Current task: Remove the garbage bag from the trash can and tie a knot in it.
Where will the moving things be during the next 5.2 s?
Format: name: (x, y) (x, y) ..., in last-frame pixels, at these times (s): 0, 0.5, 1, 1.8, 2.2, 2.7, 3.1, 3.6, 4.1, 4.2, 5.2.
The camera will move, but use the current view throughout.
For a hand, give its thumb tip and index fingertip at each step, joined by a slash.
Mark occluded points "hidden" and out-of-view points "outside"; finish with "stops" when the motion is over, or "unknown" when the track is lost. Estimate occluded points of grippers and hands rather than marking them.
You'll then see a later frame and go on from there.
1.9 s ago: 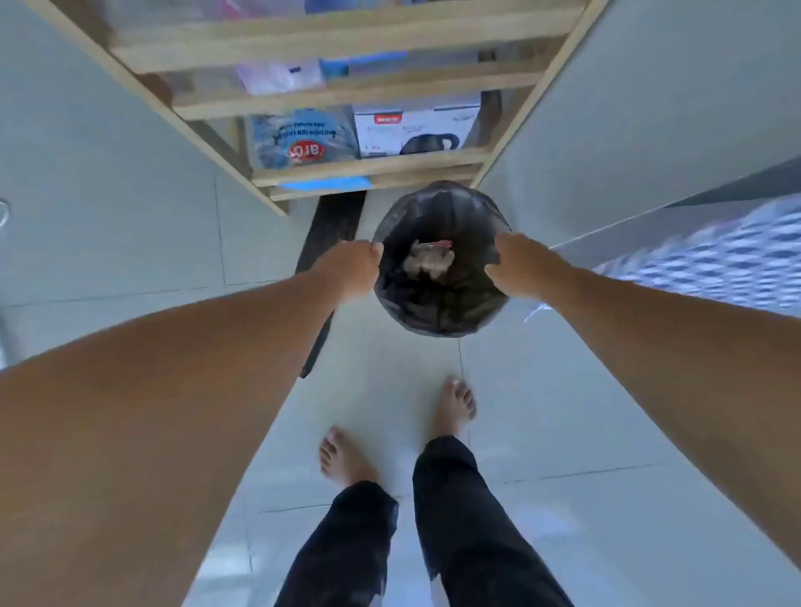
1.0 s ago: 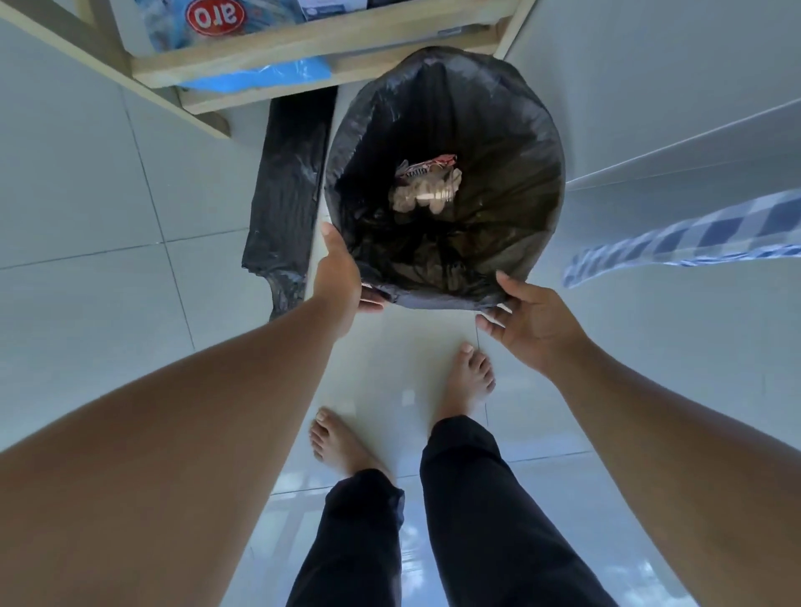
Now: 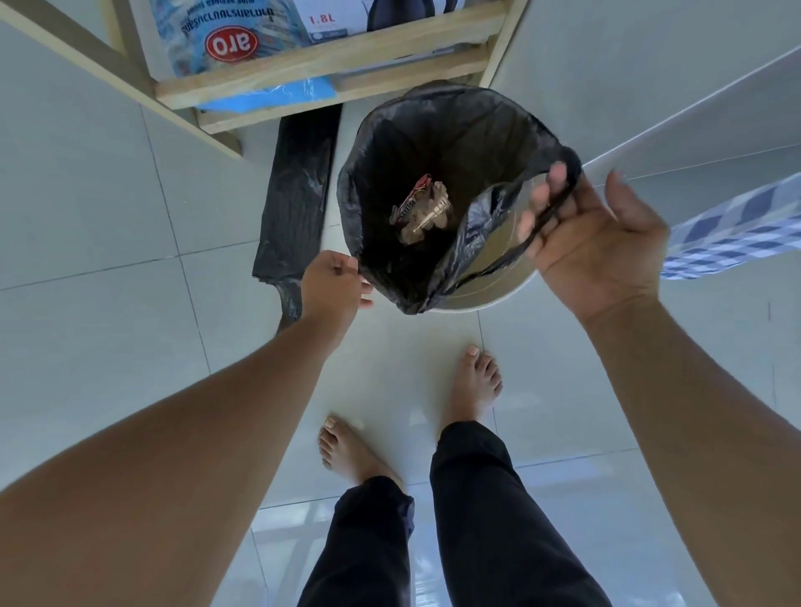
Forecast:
black garbage bag with trash: (441, 188) (461, 174) (453, 177) (425, 209) (460, 194) (437, 221) (437, 242) (441, 247) (426, 242) (423, 244) (425, 231)
left hand: (346, 268)/(355, 270) (294, 147)/(343, 180) (354, 204)/(346, 215) (305, 137)/(316, 148) (398, 31)/(435, 28) (383, 167)/(392, 153) (443, 162)/(432, 198) (442, 177)/(434, 192) (410, 159)/(417, 180) (407, 176)/(428, 180) (306, 233)/(294, 236)
right hand: (586, 181)/(553, 174) (574, 227)/(598, 223) (580, 218)/(577, 227) (573, 171)/(569, 182) (538, 68)/(530, 96) (478, 186)/(497, 166) (455, 203)/(477, 182) (464, 159)/(458, 172) (441, 190)/(434, 173) (447, 210)/(431, 210) (548, 228)/(532, 236)

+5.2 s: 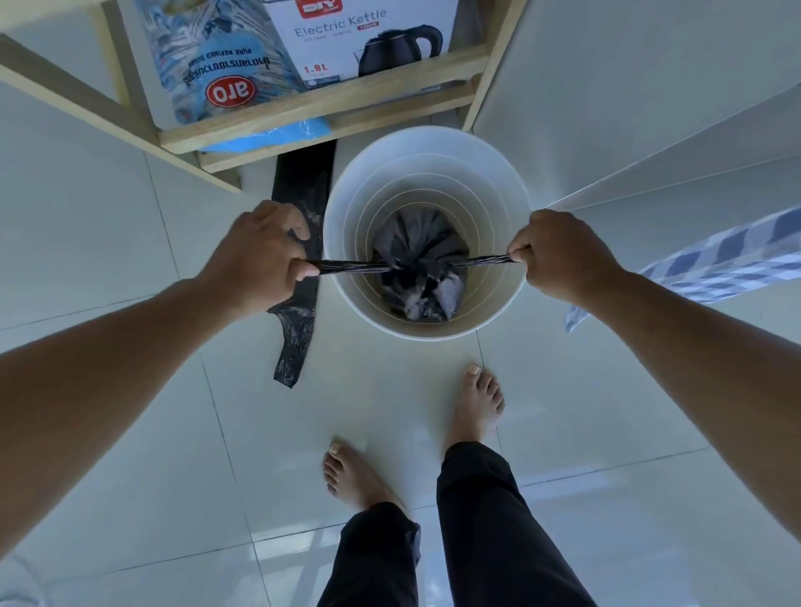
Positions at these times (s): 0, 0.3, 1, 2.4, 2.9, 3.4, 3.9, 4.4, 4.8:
black garbage bag with trash: (421, 263) (422, 264) (429, 261) (427, 287) (424, 285) (418, 286) (414, 295) (423, 283) (414, 272)
left hand: (306, 269)/(294, 272) (341, 255)/(350, 269) (392, 232)/(396, 224) (435, 247)/(427, 267) (465, 250)/(431, 267) (443, 243)/(430, 254) (415, 287)/(419, 262) (428, 278)/(425, 264) (389, 267)/(388, 262)
right hand: (539, 255)/(524, 263) (518, 266)/(511, 275) (476, 221)/(465, 221) (457, 219)/(464, 217) (454, 221)/(463, 221) (440, 249)/(449, 245) (436, 271)/(426, 278) (435, 268)/(421, 271) (469, 263)/(458, 256)

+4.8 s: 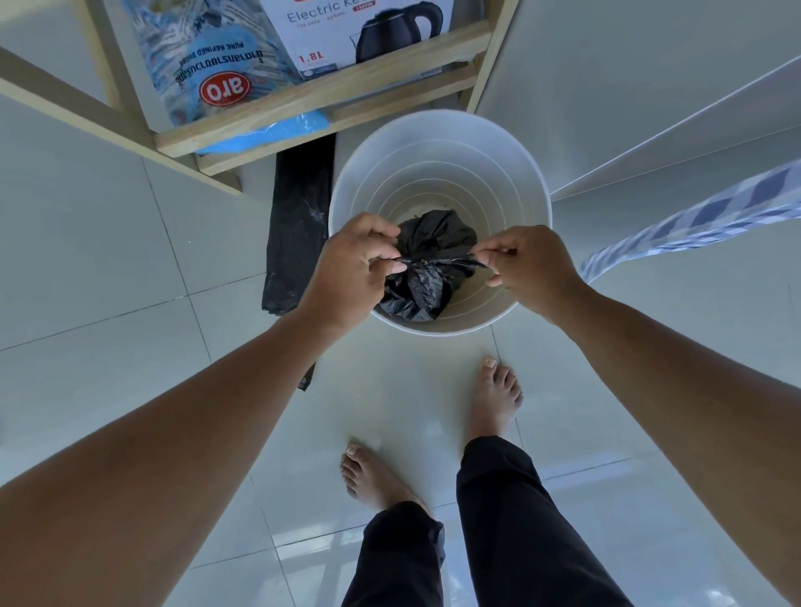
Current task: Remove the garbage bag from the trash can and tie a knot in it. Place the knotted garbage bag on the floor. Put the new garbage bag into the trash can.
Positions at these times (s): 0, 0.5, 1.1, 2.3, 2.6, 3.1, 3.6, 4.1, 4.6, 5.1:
black garbage bag with trash: (425, 265) (442, 237) (491, 199) (613, 277) (603, 275) (592, 293) stops
empty black garbage bag: (298, 225) (298, 225) (298, 225) (298, 225) (298, 225) (298, 225) (298, 225) (298, 225) (266, 268) (204, 293)
left hand: (399, 262)/(398, 257) (419, 215)/(415, 214) (470, 171)/(490, 152) (604, 243)/(616, 236) (591, 238)/(604, 250) (596, 250)/(601, 263) (352, 218)/(363, 222) (191, 324)/(204, 323) (267, 302)/(267, 303) (221, 274)/(220, 280)
right hand: (483, 253)/(471, 246) (453, 275)/(451, 241) (546, 180)/(543, 185) (660, 276)/(652, 289) (635, 288)/(622, 282) (682, 337)/(683, 292) (499, 283)/(498, 219) (275, 307)/(278, 269) (307, 307)/(317, 306) (279, 275)/(291, 309)

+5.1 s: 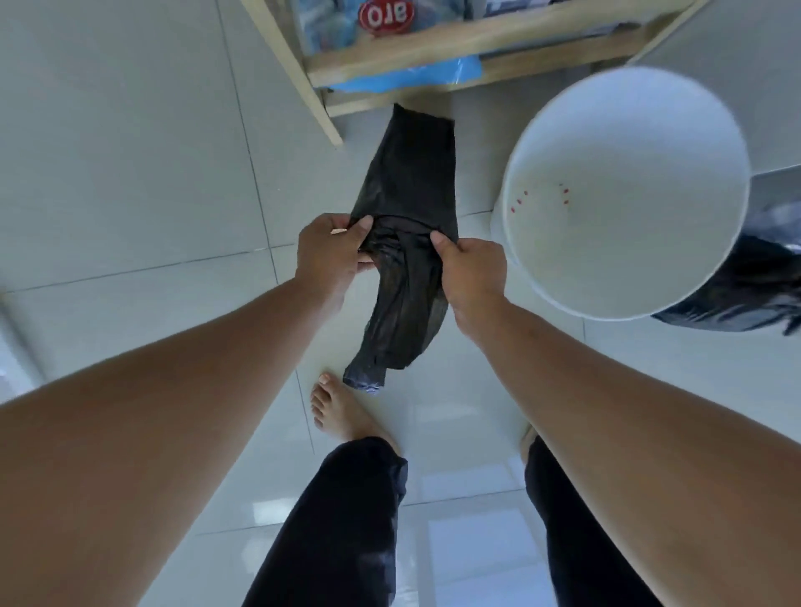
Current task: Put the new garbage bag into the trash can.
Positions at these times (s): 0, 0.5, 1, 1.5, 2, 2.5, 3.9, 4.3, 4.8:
empty black garbage bag: (407, 238) (526, 219) (598, 202) (635, 211) (701, 155) outside (642, 184) (653, 155) (590, 185)
white round trash can: (623, 193) (623, 193) (623, 193) (623, 193) (623, 193) (623, 193) (623, 193) (580, 222) (552, 265)
left hand: (368, 222)/(363, 230) (528, 158)/(498, 182) (604, 153)/(515, 219) (698, 232)/(583, 234) outside/(504, 62) unknown
right hand: (434, 232)/(444, 270) (612, 136)/(616, 182) (729, 178)/(692, 167) (661, 177)/(628, 202) outside outside (738, 93)/(725, 86) (731, 40)/(722, 82) (673, 148)/(671, 167)

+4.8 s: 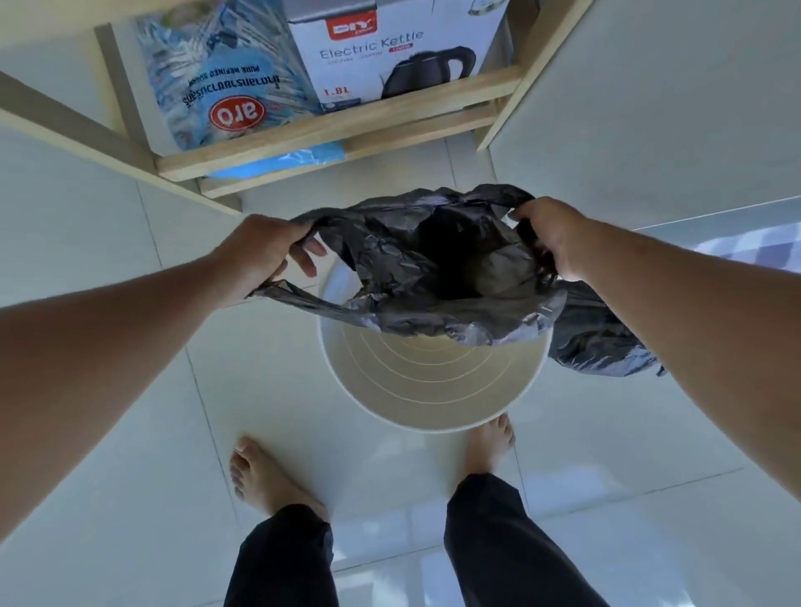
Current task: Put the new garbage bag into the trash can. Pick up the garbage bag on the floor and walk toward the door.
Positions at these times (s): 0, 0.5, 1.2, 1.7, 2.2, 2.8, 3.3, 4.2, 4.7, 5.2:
empty black garbage bag: (432, 263) (448, 269) (410, 249) (407, 269) (378, 256) (399, 250) (409, 239) (407, 254) (417, 266) (433, 250)
white round trash can: (436, 325) (448, 331) (400, 270) (399, 281) (376, 262) (402, 265) (402, 265) (402, 265) (402, 265) (433, 251)
left hand: (316, 211)/(325, 249) (343, 266)/(328, 302) (302, 337)/(307, 323) (311, 328)/(317, 328) (272, 315)/(290, 312) (365, 231)/(387, 239) (385, 239)/(397, 263) (398, 281)/(384, 284) (381, 240)/(395, 236) (332, 225)/(329, 249)
right hand: (509, 221)/(507, 240) (550, 258)/(542, 270) (495, 340)/(479, 335) (481, 351)/(479, 354) (462, 323)/(458, 330) (432, 251)/(426, 246) (422, 249)/(414, 260) (430, 258)/(419, 269) (434, 282)/(427, 260) (528, 288)/(530, 289)

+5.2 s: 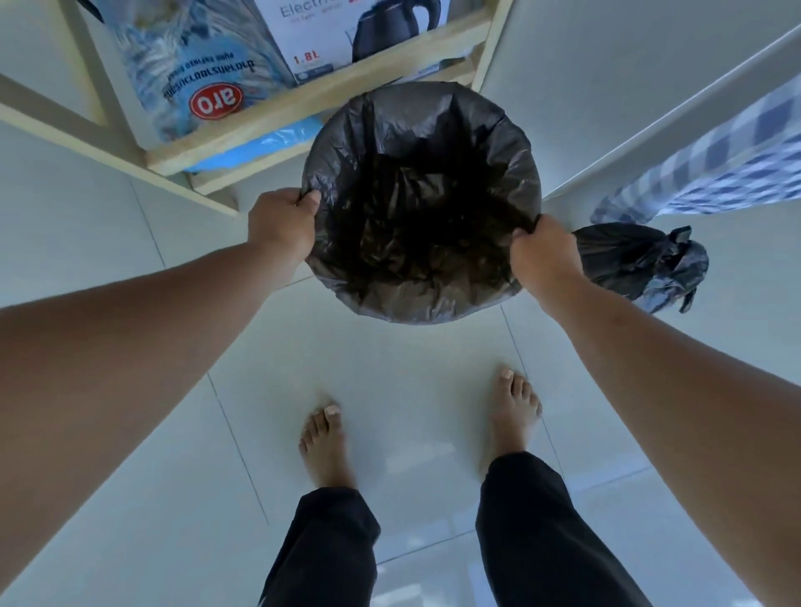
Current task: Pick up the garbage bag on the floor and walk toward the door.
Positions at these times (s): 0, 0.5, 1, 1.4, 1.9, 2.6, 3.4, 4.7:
black garbage bag with trash: (641, 265) (641, 265) (641, 265) (657, 284) outside hidden hidden outside
empty black garbage bag: (421, 203) (471, 186) (471, 186) (471, 186) hidden hidden hidden hidden
white round trash can: (421, 205) (458, 169) (458, 169) (458, 169) hidden hidden hidden hidden
left hand: (315, 190)/(317, 217) (468, 160)/(485, 160) (635, 313)/(626, 262) (636, 282)/(647, 288) outside unknown
right hand: (523, 228)/(527, 232) (668, 292)/(641, 311) (690, 332)/(731, 286) (695, 320)/(694, 322) outside unknown

